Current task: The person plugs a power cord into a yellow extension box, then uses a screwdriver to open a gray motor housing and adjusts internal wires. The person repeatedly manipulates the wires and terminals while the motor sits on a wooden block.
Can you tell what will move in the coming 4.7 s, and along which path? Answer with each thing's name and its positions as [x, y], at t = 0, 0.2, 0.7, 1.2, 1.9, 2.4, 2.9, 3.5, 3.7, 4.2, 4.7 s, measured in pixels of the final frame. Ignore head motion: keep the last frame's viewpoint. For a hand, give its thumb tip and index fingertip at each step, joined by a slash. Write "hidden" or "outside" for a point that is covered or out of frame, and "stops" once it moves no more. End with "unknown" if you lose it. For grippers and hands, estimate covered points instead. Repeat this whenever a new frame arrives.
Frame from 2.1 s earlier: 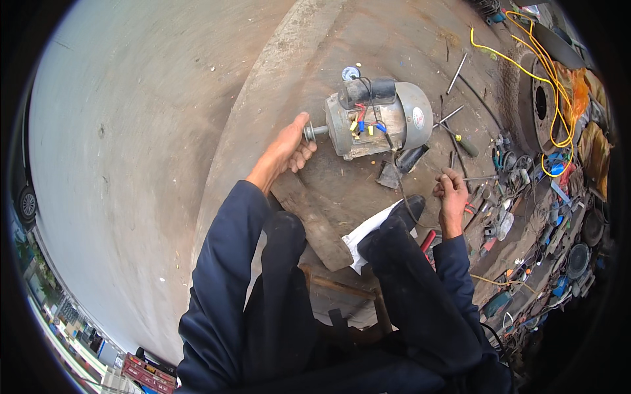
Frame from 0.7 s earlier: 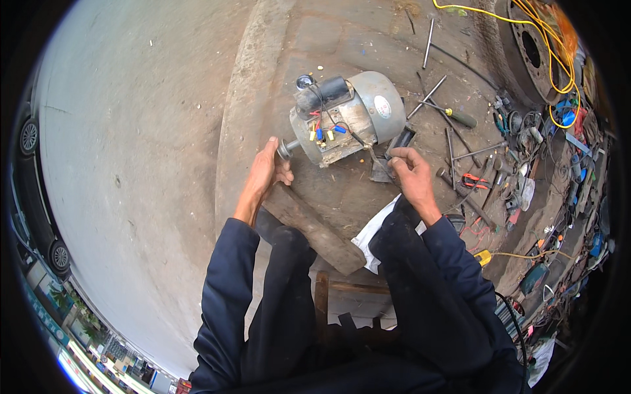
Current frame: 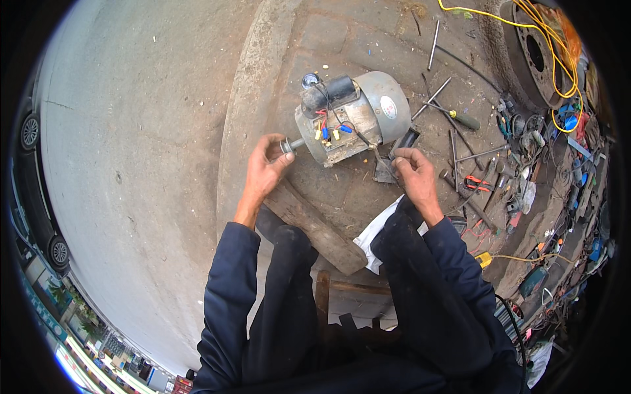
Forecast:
wooden block: [315, 228] [315, 228] [316, 226] [323, 234] [325, 198] [348, 202] [341, 203] [347, 201] stops
yellow extension box: [483, 260] [483, 260] [483, 260] [483, 260] [483, 260] [483, 260] [482, 261] [517, 218] [521, 202] [510, 203] [509, 202]
dark power cord with plug: [385, 166] [385, 167] [406, 198] [394, 204] [401, 207] [403, 206] [377, 216] [388, 218] [396, 214] [402, 213] [411, 208]
left hand: [290, 150]/[285, 142] [276, 136]/[291, 162] [294, 205]/[263, 203] [282, 207]/[259, 198] [288, 174]/[242, 163] [288, 166]/[262, 152] [275, 165]/[241, 155] [279, 168]/[243, 152] stops
right hand: [398, 160]/[395, 153] [399, 160]/[395, 153] [441, 155]/[440, 149] [493, 239]/[490, 242] [484, 167]/[489, 171] [501, 213]/[503, 217] [461, 260]/[462, 266] [490, 214]/[489, 214] [490, 194]/[488, 195] [497, 213]/[499, 213] [499, 209]/[502, 208]

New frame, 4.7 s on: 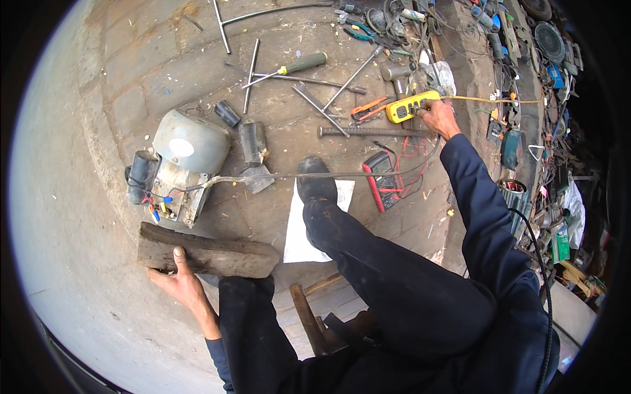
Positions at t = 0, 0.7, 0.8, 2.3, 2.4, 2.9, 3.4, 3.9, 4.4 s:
gray electric motor: [185, 167] [185, 167] [185, 167] [185, 167] [185, 167] [185, 167] [185, 169] [172, 181] [152, 199]
wooden block: [208, 253] [199, 253] [199, 254] [200, 258] [200, 265] [215, 263] [218, 258] stops
dark power cord with plug: [330, 175] [340, 157] [342, 157] [349, 164] [351, 161] [325, 152] [315, 158] [301, 168] [278, 184]
left hand: [175, 247]/[150, 254] [185, 243]/[155, 258] [184, 243]/[154, 258] [180, 248]/[154, 262] [179, 259]/[155, 270] [176, 255]/[172, 259] [132, 224]/[132, 216] [143, 208]/[159, 198] [144, 246]/[144, 239]
right hand: [420, 113]/[423, 109] [424, 106]/[427, 103] [424, 105]/[427, 102] [430, 106]/[436, 109] [435, 102]/[440, 107] [395, 72]/[401, 71] [215, 136]/[223, 119] [166, 148]/[167, 129] [162, 177]/[182, 170]

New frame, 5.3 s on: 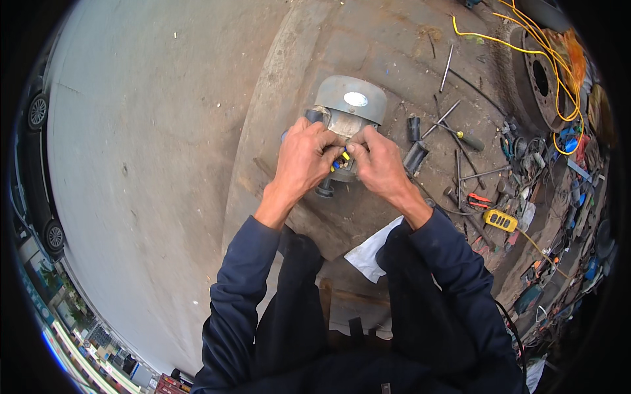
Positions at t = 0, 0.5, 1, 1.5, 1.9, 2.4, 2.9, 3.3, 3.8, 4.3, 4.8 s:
blue wire nut: [347, 147] [348, 149] [352, 151] [351, 151] [351, 153] [349, 153] [353, 152] [355, 177] [357, 205] stops
left hand: [338, 149]/[338, 143] [343, 155]/[347, 141] [347, 159]/[349, 148] [344, 158]/[347, 148] [341, 158]/[343, 149] [340, 158]/[341, 150] [338, 159]/[340, 149] [333, 158]/[339, 144] [331, 152]/[337, 140] [333, 150]/[336, 139] [332, 142]/[334, 137]
right hand: [349, 144]/[358, 145] [355, 144]/[361, 152] [356, 150]/[360, 151] [356, 147]/[361, 155] [357, 151]/[360, 155] [354, 147]/[354, 156] [355, 156]/[357, 152] [362, 204]/[367, 199] [355, 150]/[359, 161] [347, 148]/[350, 154] [345, 151]/[354, 151]

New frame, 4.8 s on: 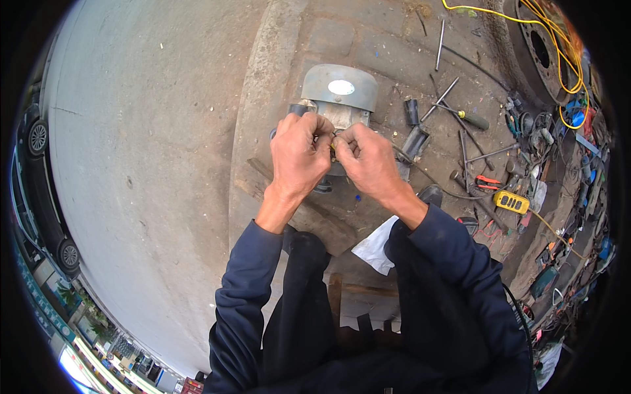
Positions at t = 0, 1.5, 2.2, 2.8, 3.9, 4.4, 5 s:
capacitor with shiny round top: [273, 134] [283, 144] [277, 139] hidden hidden hidden hidden
left hand: [322, 135]/[323, 130] [261, 115]/[259, 107] [340, 151]/[340, 141] [333, 153]/[337, 139] [339, 151]/[342, 144] stops
right hand: [337, 143]/[346, 142] [348, 148]/[349, 142] [354, 146]/[354, 148] [351, 145]/[351, 150] [351, 154]/[354, 144] [347, 148]/[352, 157] [346, 153]/[357, 149]

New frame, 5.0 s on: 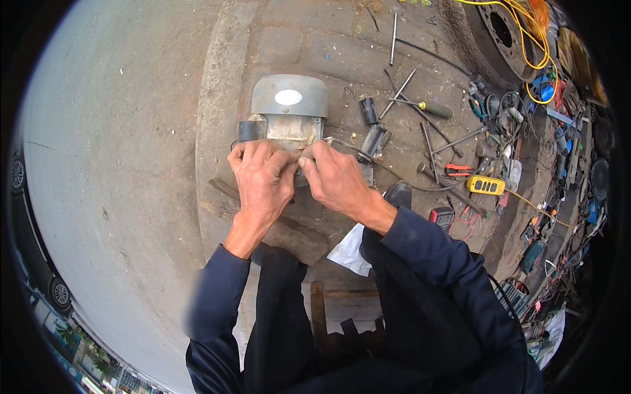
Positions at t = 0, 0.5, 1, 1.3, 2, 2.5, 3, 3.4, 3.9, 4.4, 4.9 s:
small black capacitor: [369, 111] [351, 95] [344, 108] [329, 81] [221, 157] [223, 156] [221, 156] [220, 157] hidden hidden hidden
left hand: [292, 163]/[293, 158] [293, 165]/[294, 156] [293, 165]/[294, 155] [293, 168]/[294, 155] [279, 157]/[279, 149] [288, 162]/[288, 155] [287, 159]/[288, 154] [283, 158]/[286, 152] [268, 161]/[273, 145] [275, 166]/[278, 154] [263, 156]/[267, 150]
right hand: [303, 163]/[313, 157] [347, 93]/[355, 88] [357, 102]/[364, 101] [323, 101]/[328, 96] [299, 144]/[297, 140] [312, 160]/[304, 150] [308, 166]/[305, 153] [306, 162]/[306, 154] [306, 160]/[305, 153] [304, 165]/[304, 157] [334, 148]/[332, 135]

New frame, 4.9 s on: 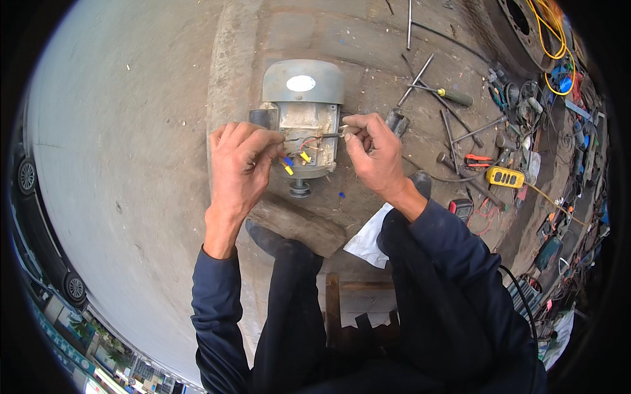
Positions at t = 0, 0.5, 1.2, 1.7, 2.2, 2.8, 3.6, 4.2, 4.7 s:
left hand: [276, 146]/[280, 140] [288, 149]/[291, 142] [291, 148]/[292, 144] [294, 149]/[294, 145] [294, 149]/[293, 144] [309, 153]/[311, 144] [308, 153]/[310, 147] [306, 155]/[311, 144] [307, 157]/[314, 143]
right hand: [351, 137]/[349, 123] [329, 159]/[324, 140] [319, 154]/[318, 143] [319, 154]/[320, 146] [318, 151]/[320, 145] [324, 151]/[325, 145] [330, 157]/[329, 143] [323, 147]/[324, 152] [327, 144]/[326, 154]

